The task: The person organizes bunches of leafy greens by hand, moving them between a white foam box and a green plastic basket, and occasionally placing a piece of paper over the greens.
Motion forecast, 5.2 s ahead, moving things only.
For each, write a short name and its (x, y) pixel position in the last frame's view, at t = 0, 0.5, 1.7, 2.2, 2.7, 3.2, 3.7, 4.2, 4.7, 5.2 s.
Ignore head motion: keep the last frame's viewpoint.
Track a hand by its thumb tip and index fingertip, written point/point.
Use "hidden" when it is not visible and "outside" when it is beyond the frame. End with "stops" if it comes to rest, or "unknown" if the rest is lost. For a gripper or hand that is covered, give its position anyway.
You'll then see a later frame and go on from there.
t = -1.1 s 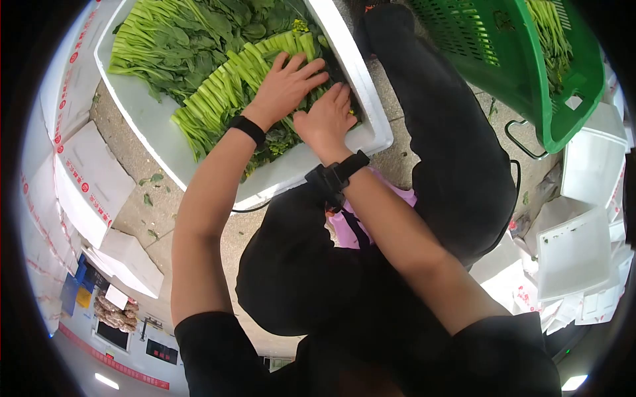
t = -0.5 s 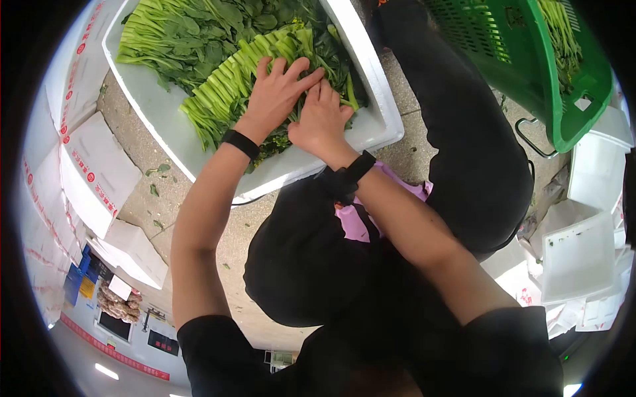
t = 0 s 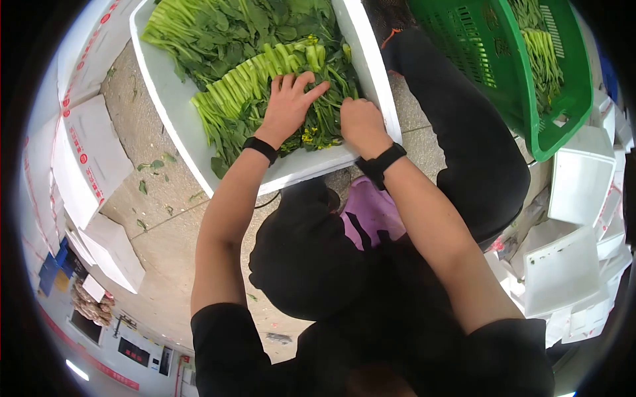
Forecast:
bunch of flowering choy sum: (340, 84) (326, 96) (333, 82) (330, 74) (332, 78) (331, 77) (333, 76) (330, 75) (328, 74) (329, 80)
left hand: (298, 98)/(326, 83) (306, 95)/(328, 74) (323, 87)/(309, 86) (321, 50)/(312, 31) (314, 49)/(318, 37) (306, 56)/(305, 41) (314, 56)/(302, 45) (303, 40)/(299, 38) (306, 45)/(304, 41) (155, 233)/(141, 229)
right hand: (348, 119)/(351, 111) (351, 107)/(334, 92) (322, 99)/(346, 88) (329, 76)/(345, 78) (336, 68)/(347, 77) (332, 69)/(346, 77) (330, 70)/(346, 77) (330, 70)/(346, 77) (329, 70)/(345, 77) (319, 87)/(343, 77)

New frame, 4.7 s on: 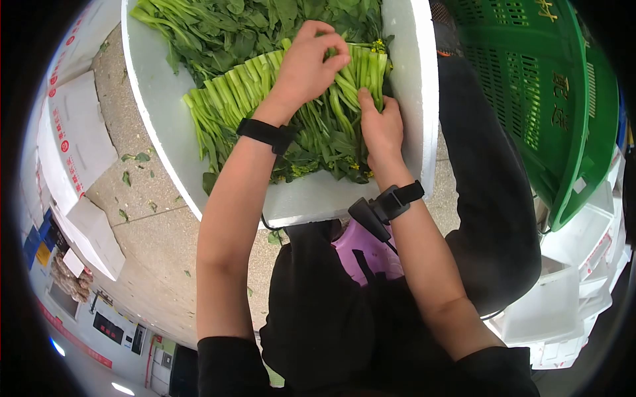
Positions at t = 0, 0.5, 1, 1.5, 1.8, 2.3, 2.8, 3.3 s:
left hand: (343, 54)/(342, 48) (138, 248)/(122, 242) (293, 134)/(277, 135) (318, 107)/(297, 97) (338, 141)/(331, 129) (337, 142)/(335, 130) (231, 177)/(220, 159) (239, 183)/(241, 171)
right hand: (365, 91)/(378, 99) (346, 109)/(376, 99) (349, 97)/(378, 98) (339, 106)/(383, 92) (341, 107)/(384, 92) (342, 106)/(384, 92) (346, 123)/(378, 105) (343, 115)/(369, 104)

